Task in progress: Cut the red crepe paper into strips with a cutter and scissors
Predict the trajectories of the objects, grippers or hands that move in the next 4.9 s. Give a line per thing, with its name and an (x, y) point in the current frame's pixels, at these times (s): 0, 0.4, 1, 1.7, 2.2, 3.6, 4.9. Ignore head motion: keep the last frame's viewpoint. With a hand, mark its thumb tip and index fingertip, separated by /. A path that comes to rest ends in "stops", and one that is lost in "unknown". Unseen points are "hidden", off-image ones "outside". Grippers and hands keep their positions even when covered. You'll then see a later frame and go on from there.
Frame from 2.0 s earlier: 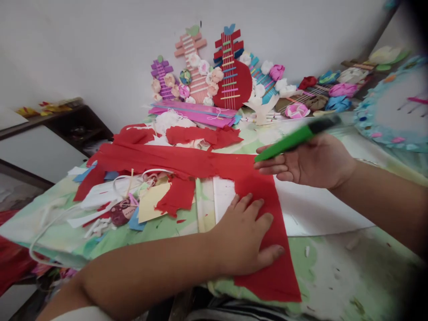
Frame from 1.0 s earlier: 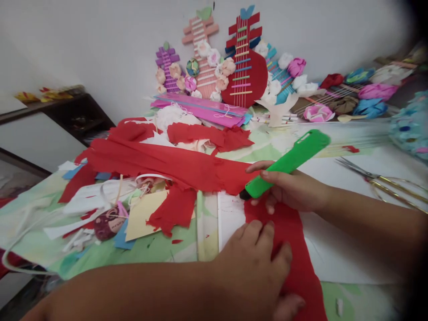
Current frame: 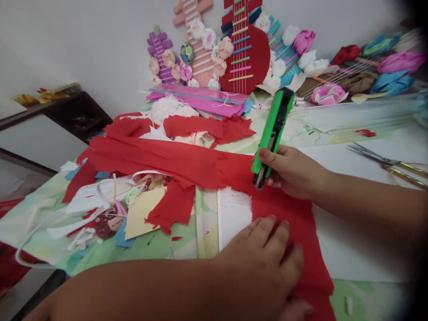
green utility cutter: (273, 136) (268, 136) (301, 146) (329, 157) (319, 152) (324, 159) (306, 139)
left hand: (315, 313)/(299, 247) (315, 312)/(299, 246) (313, 314)/(301, 248) (310, 305)/(291, 240) (316, 310)/(296, 239) (312, 307)/(291, 234) (306, 306)/(292, 235)
right hand: (256, 149)/(260, 161) (254, 155)/(253, 152) (261, 164)/(249, 160) (263, 182)/(262, 178) (259, 185)/(262, 184) (262, 190)/(261, 189) (260, 191)/(262, 192)

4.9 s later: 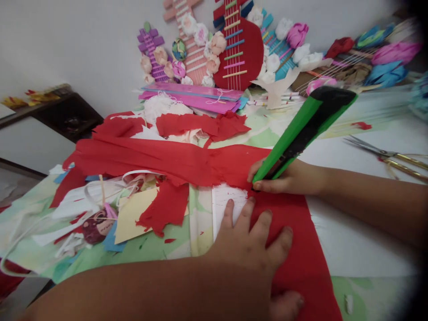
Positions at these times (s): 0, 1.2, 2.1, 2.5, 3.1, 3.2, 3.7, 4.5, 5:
green utility cutter: (301, 132) (281, 132) (276, 145) (284, 126) (281, 128) (282, 126) (250, 151) (240, 153) (400, 78)
right hand: (255, 188)/(258, 189) (251, 186)/(257, 188) (252, 195)/(260, 195) (254, 185)/(262, 186) (255, 187)/(266, 188) (257, 185)/(266, 187) (254, 196)/(265, 194) (254, 195)/(267, 191) (277, 140)/(269, 140)

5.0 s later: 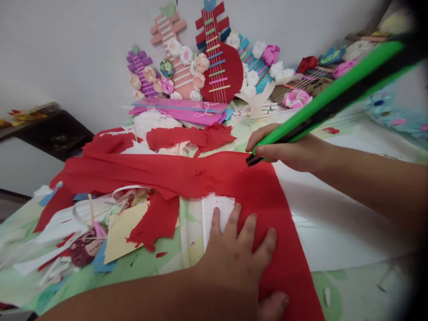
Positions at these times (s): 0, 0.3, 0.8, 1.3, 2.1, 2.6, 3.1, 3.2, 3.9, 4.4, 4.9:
green utility cutter: (331, 100) (306, 138) (304, 145) (306, 145) (311, 145) (315, 142) (313, 140) (318, 137) (318, 135) (313, 135) (310, 141)
right hand: (251, 151)/(247, 150) (251, 177)/(249, 178) (254, 189)/(257, 188) (254, 191)/(259, 189) (255, 195)/(261, 194) (257, 192)/(262, 192) (258, 191)/(264, 191) (259, 189)/(264, 189) (261, 189)/(267, 190) (261, 189)/(266, 191) (260, 196)/(266, 197)

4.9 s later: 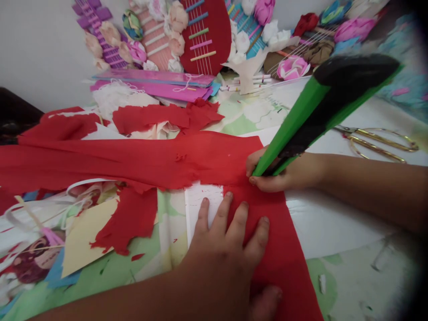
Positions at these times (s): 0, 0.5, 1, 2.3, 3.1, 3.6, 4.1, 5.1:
green utility cutter: (314, 111) (284, 99) (266, 125) (250, 128) (339, 116) (353, 118) (359, 115) (354, 112)
left hand: (282, 295)/(266, 222) (281, 294)/(266, 221) (283, 294)/(267, 221) (282, 294)/(266, 223) (271, 287)/(268, 222) (269, 284)/(266, 222) (272, 283)/(266, 222) (273, 286)/(268, 222)
right hand: (252, 183)/(259, 184) (253, 177)/(256, 176) (250, 187)/(264, 183) (253, 188)/(268, 182) (271, 163)/(266, 163) (272, 176)/(270, 177) (276, 172)/(272, 170) (276, 173)/(271, 171)

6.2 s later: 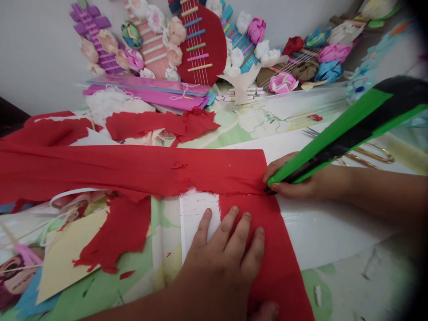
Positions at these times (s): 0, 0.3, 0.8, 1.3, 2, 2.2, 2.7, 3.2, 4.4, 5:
green utility cutter: (344, 132) (339, 126) (341, 129) (343, 132) (360, 117) (398, 149) hidden hidden (336, 184) (318, 179)
large red crepe paper sheet: (178, 169) (178, 169) (178, 169) (178, 169) (178, 169) (178, 169) (172, 178) (174, 177) (191, 156) (204, 157)
gold-handled scissors: (349, 151) (349, 151) (349, 151) (349, 151) (349, 151) (349, 151) (349, 151) (349, 151) hidden (341, 145)
left hand: (266, 296)/(263, 231) (268, 297)/(263, 231) (270, 299)/(263, 233) (268, 298)/(264, 234) (272, 288)/(264, 240) (264, 284)/(256, 270) outside (283, 314)/(271, 307) (233, 101)/(229, 110) (235, 124)/(231, 118)
right hand: (271, 190)/(270, 192) (273, 185)/(272, 184) (271, 189)/(272, 192) (270, 188)/(269, 190) (259, 150)/(247, 144) (270, 155)/(264, 148) unknown

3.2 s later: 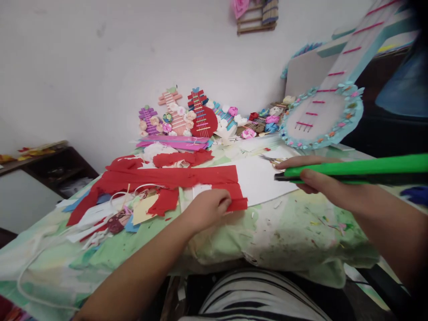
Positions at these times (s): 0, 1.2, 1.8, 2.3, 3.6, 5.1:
green utility cutter: (354, 170) (259, 171) (252, 171) stops
large red crepe paper sheet: (191, 177) (198, 176) (206, 178) (209, 180) (202, 176) (207, 176)
gold-handled scissors: (274, 160) hidden (276, 161) (273, 160) (253, 183) (254, 184)
left hand: (228, 199)/(227, 206) (216, 144)/(215, 147) (221, 154)/(219, 152) (222, 159)/(221, 156) (213, 143)/(214, 146) (215, 139)/(216, 142)
right hand: (294, 169)/(278, 167) (257, 171)/(268, 172) (278, 165)/(287, 166) (275, 163)/(281, 162) (253, 197)/(262, 190) (254, 193)/(262, 185)

